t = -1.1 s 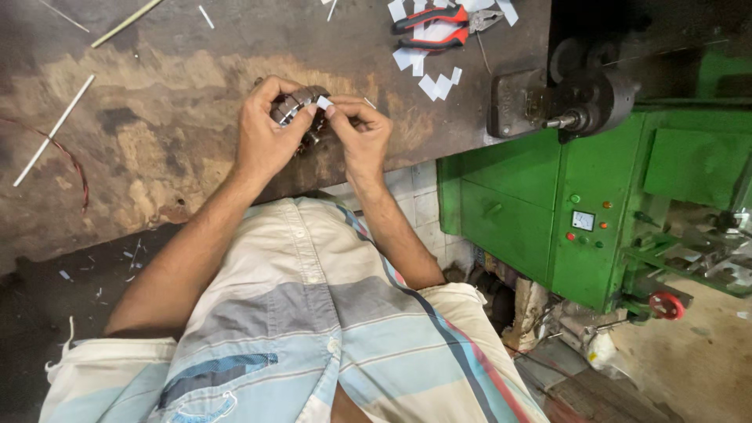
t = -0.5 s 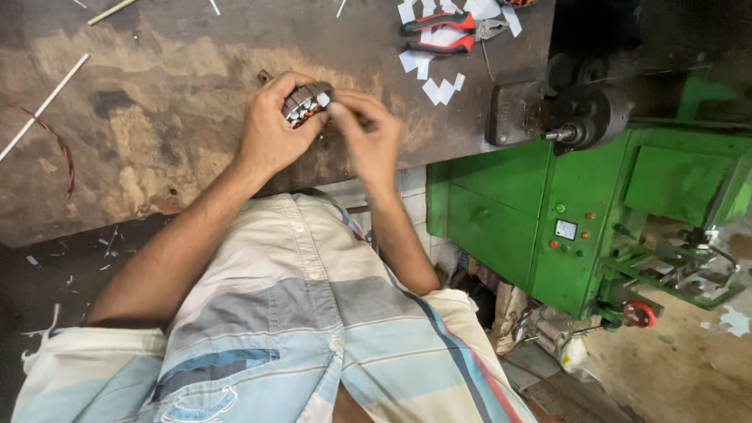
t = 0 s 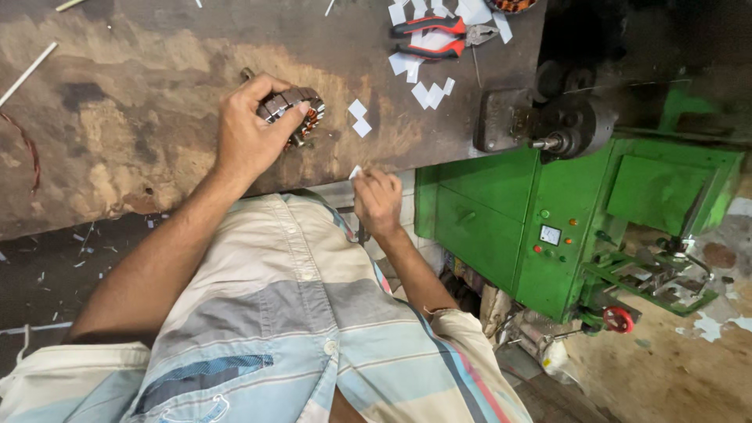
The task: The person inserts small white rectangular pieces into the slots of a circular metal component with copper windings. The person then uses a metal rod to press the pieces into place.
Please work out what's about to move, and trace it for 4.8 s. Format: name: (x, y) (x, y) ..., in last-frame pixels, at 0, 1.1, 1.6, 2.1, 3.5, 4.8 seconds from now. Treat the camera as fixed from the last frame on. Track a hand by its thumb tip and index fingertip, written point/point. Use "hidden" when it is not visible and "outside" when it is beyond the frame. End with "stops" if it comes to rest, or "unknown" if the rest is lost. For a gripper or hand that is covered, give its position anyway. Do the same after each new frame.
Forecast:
small white rectangular insulation piece: (355, 173) (314, 111) (302, 100) (307, 99) hidden hidden
small white rectangular insulation piece: (362, 127) hidden hidden hidden (332, 108) (316, 107)
left hand: (321, 89)/(310, 76) (309, 97)/(280, 36) (308, 98)/(304, 52) (315, 97)/(314, 59) (317, 97)/(304, 78) (316, 94)/(302, 83)
right hand: (347, 166)/(339, 151) (300, 88)/(303, 82) (295, 61)/(300, 68) (283, 69)/(289, 64) (323, 92)/(328, 75) (391, 132)/(393, 119)

